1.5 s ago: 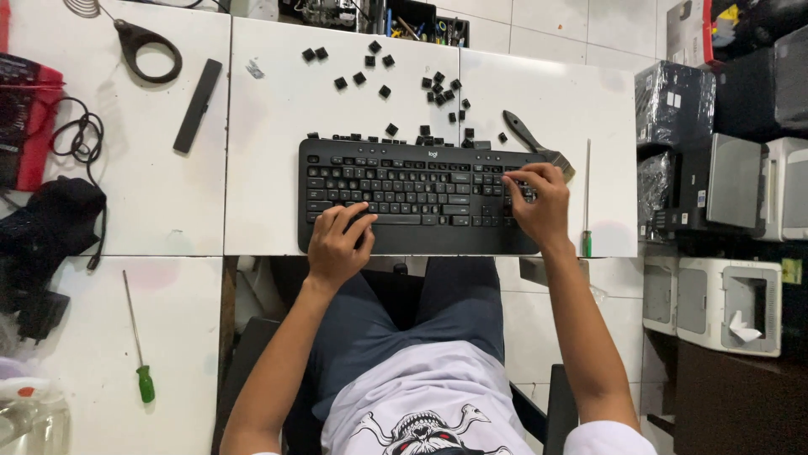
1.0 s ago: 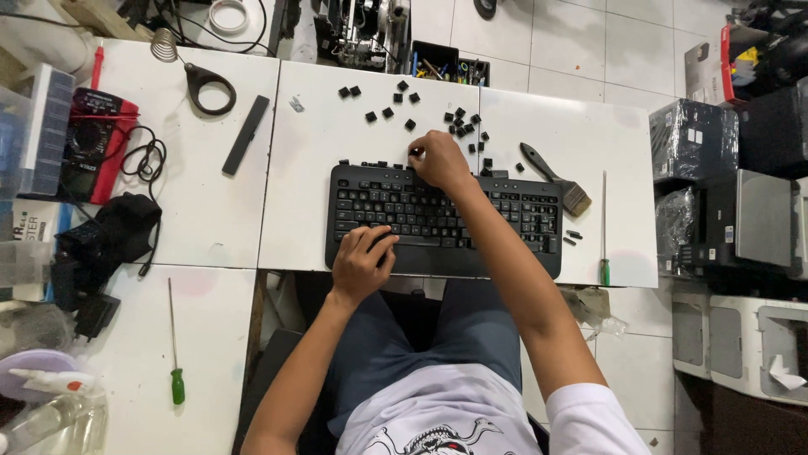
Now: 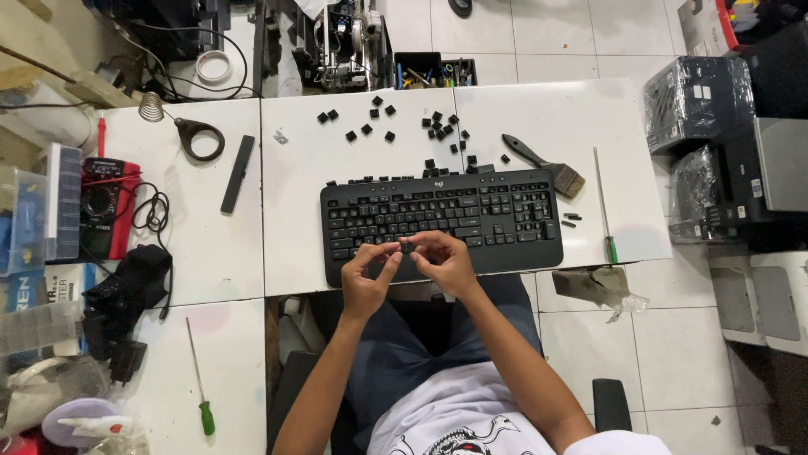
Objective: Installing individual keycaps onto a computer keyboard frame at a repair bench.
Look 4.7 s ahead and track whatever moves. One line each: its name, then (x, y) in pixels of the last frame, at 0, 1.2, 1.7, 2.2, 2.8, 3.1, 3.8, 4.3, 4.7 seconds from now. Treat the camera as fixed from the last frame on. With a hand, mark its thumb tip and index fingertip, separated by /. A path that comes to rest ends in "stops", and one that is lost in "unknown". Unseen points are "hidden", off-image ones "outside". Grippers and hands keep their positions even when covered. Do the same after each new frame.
small black keycap: (407, 246) (434, 228) (439, 212) (440, 214) (440, 213) (441, 215) (471, 212) (425, 269) (393, 251)
left hand: (401, 256)/(398, 243) (408, 264)/(407, 250) (406, 263)/(405, 251) (406, 263)/(405, 251) (407, 263)/(405, 252) (407, 262)/(405, 253) (406, 264)/(405, 253) (431, 275)/(430, 261) (391, 252)/(389, 245)
right hand: (408, 255)/(406, 236) (436, 232)/(433, 220) (443, 216)/(438, 208) (443, 216)/(438, 209) (443, 217)/(438, 209) (443, 218)/(439, 210) (469, 214)/(468, 204) (426, 281)/(422, 267) (565, 224)/(569, 216)

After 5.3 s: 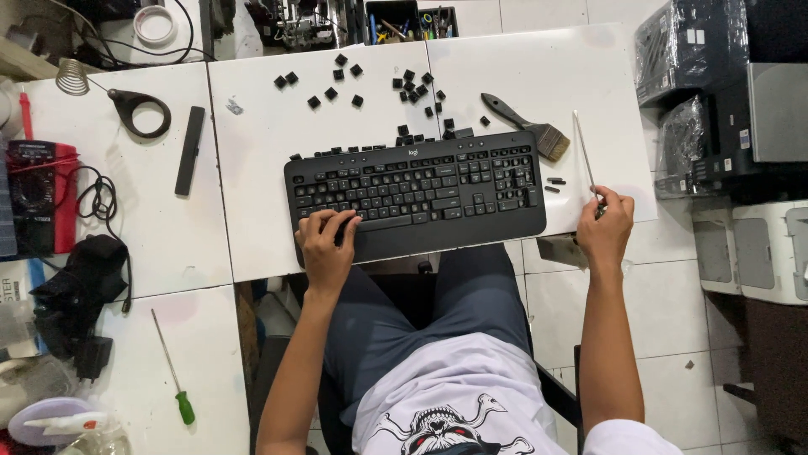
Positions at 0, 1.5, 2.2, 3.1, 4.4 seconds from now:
long green-handled screwdriver: (590, 171) (497, 230) (590, 152) stops
small black keycap: (355, 216) (349, 219) (424, 206) hidden (424, 208)
left hand: (358, 219)/(351, 215) (354, 225)/(349, 214) (429, 212)/(426, 203) (427, 215)/(425, 213) (422, 216)/(421, 209)
right hand: (591, 202)/(594, 190) (516, 265)/(505, 237) (593, 179)/(597, 167) (598, 173)/(606, 163) (432, 214)/(429, 203)

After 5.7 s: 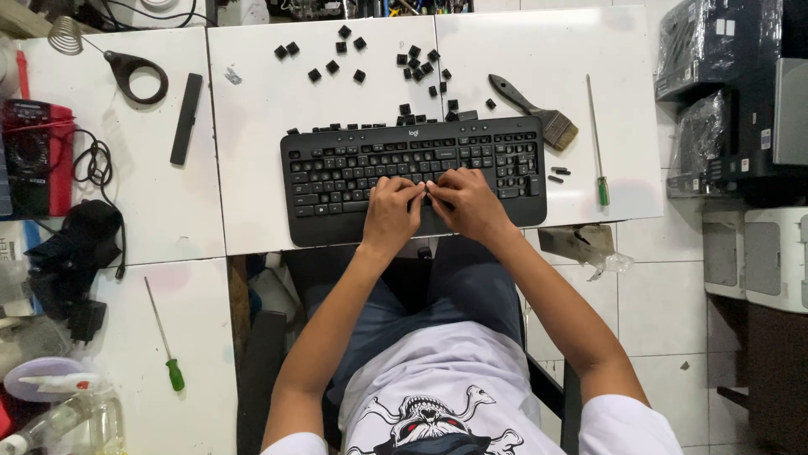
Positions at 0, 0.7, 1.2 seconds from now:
left hand: (422, 193)/(423, 191) (438, 216)/(426, 188) (439, 228)/(424, 187)
right hand: (434, 198)/(432, 196) (414, 108)/(411, 102) (393, 101)/(391, 91)

